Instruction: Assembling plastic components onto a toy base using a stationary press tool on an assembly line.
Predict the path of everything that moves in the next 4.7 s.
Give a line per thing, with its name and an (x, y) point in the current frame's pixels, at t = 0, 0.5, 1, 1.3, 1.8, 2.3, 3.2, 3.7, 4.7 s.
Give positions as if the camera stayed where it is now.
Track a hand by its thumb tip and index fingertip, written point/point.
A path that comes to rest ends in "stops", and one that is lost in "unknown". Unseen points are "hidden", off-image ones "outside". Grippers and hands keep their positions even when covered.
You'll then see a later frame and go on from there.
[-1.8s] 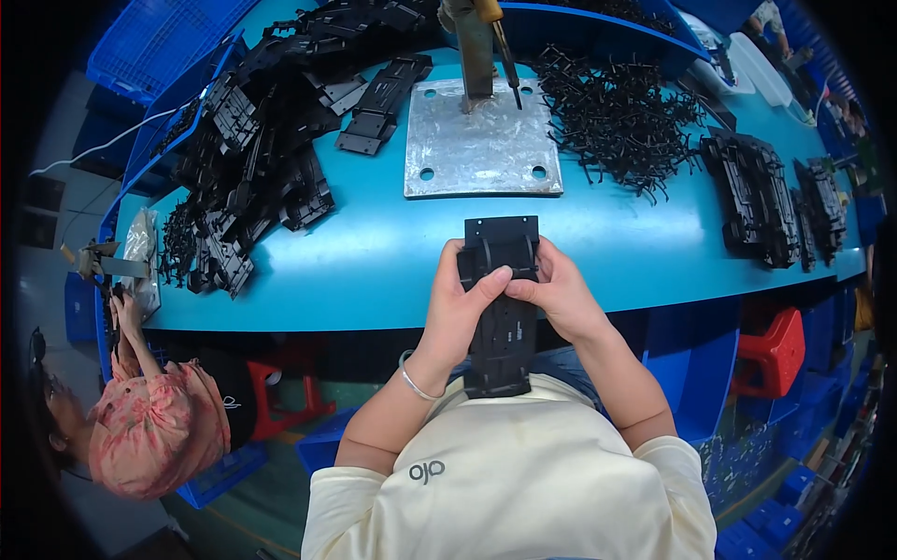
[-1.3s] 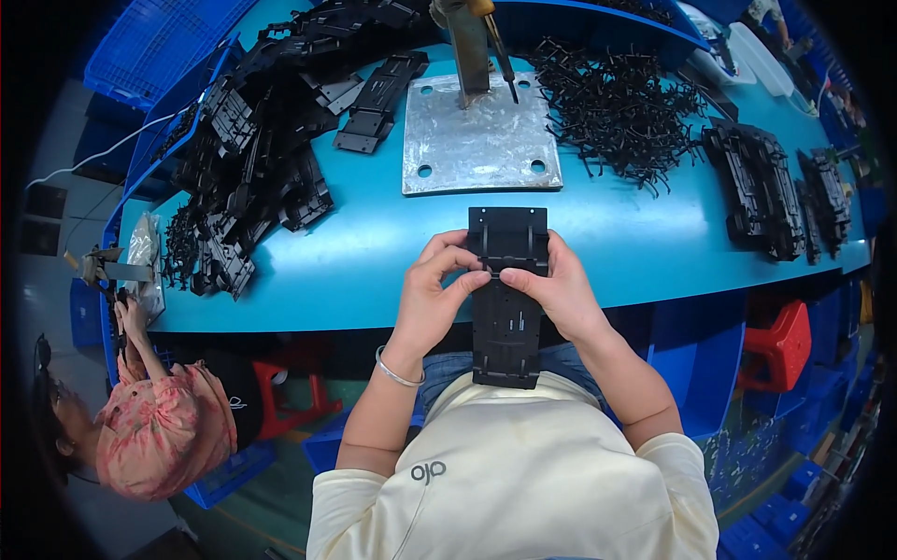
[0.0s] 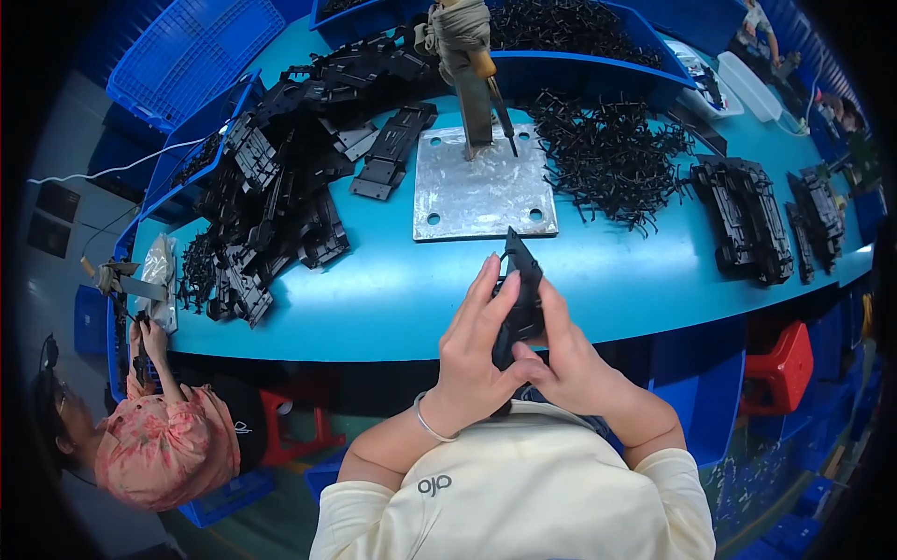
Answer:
black plastic toy car chassis: (520, 308) (512, 343) (513, 297) (528, 254) (526, 237) (523, 236) (520, 236) (522, 236) (498, 230)
left hand: (552, 359)/(516, 278) (483, 296)/(490, 277) (499, 234)/(517, 231) (510, 186)/(525, 191) (506, 168)/(522, 175) (505, 166)/(521, 173) (501, 164)/(519, 174) (500, 163)/(518, 174) (478, 160)/(498, 174)
right hand: (517, 356)/(534, 271) (544, 301)/(540, 269) (552, 246)/(557, 241) (559, 190)/(562, 201) (559, 173)/(562, 187) (558, 171)/(561, 187) (556, 169)/(557, 185) (557, 169)/(556, 183) (539, 174)/(525, 180)

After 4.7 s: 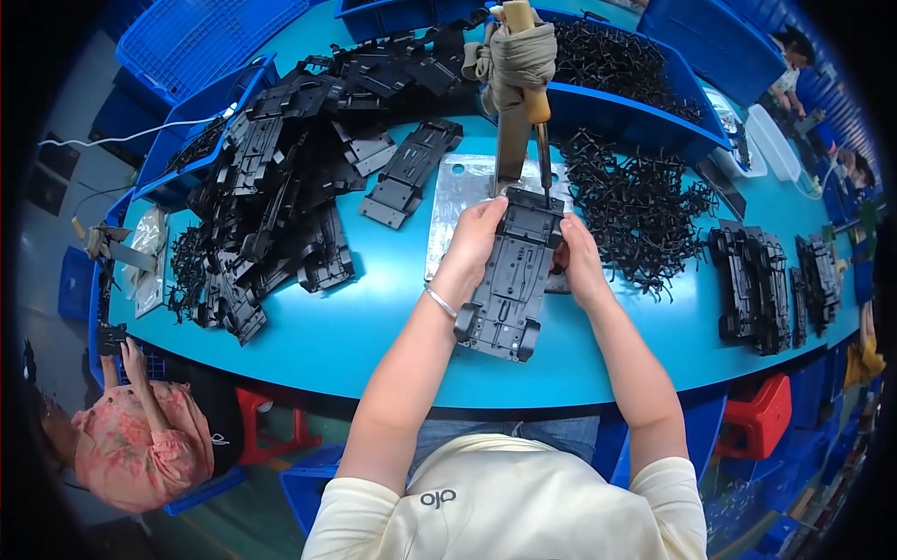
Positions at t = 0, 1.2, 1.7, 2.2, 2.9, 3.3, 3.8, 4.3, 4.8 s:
black plastic toy car chassis: (513, 273) (509, 272) (510, 271) (511, 270) (525, 257) (541, 240) stops
left hand: (504, 197)/(521, 213) (498, 196)/(512, 208) (497, 195)/(511, 205) (498, 196)/(512, 206) (517, 186)/(525, 202) (537, 173)/(551, 186) stops
right hand: (564, 221)/(548, 223) (558, 219)/(545, 220) (560, 215)/(544, 222) (560, 217)/(546, 223) (575, 208)/(564, 217) (599, 199)/(586, 210) stops

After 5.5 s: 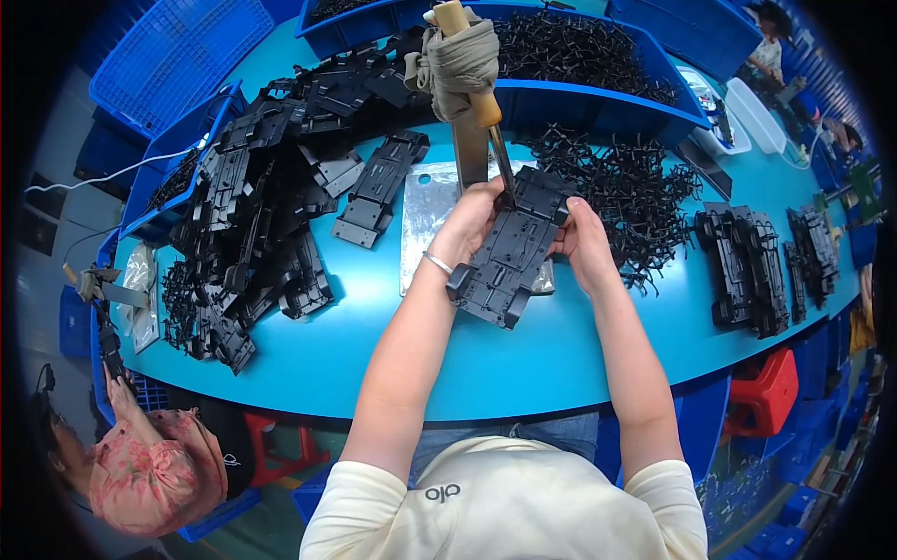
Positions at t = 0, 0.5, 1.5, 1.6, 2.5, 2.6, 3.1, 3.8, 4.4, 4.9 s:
black plastic toy car chassis: (513, 248) (503, 227) (496, 225) (496, 225) (496, 225) (496, 225) (498, 223) (488, 213) stops
left hand: (504, 174)/(520, 187) (489, 207)/(495, 207) (478, 216)/(466, 218) (477, 216)/(466, 218) (475, 216)/(467, 216) (474, 216)/(467, 216) (478, 214)/(468, 217) (465, 211)/(445, 209) stops

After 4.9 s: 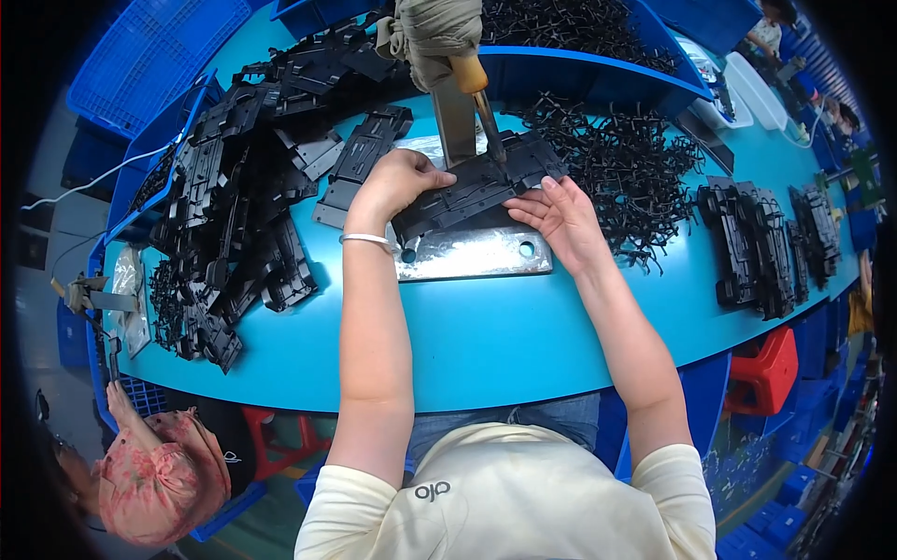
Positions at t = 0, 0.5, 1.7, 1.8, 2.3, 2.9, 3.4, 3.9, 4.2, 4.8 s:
black plastic toy car chassis: (476, 188) (475, 189) (479, 200) (487, 207) (494, 306) (470, 322) (470, 322) (474, 326) (518, 295) (506, 318)
left hand: (454, 183)/(431, 183) (451, 183)/(430, 184) (461, 191)/(440, 190) (474, 203)/(454, 200) (496, 358)/(516, 301) (410, 411)/(419, 402) (400, 353)/(397, 336) (411, 352)/(397, 316) (432, 371)/(398, 291) (452, 334)/(436, 288)
right hand: (549, 177)/(537, 178) (548, 175)/(533, 175) (553, 176)/(541, 183) (564, 181)/(551, 191) (597, 266)/(583, 240) (596, 281)/(592, 259) (596, 315)/(597, 283) (535, 355)/(534, 310) (585, 355)/(523, 353) (569, 364)/(508, 369)

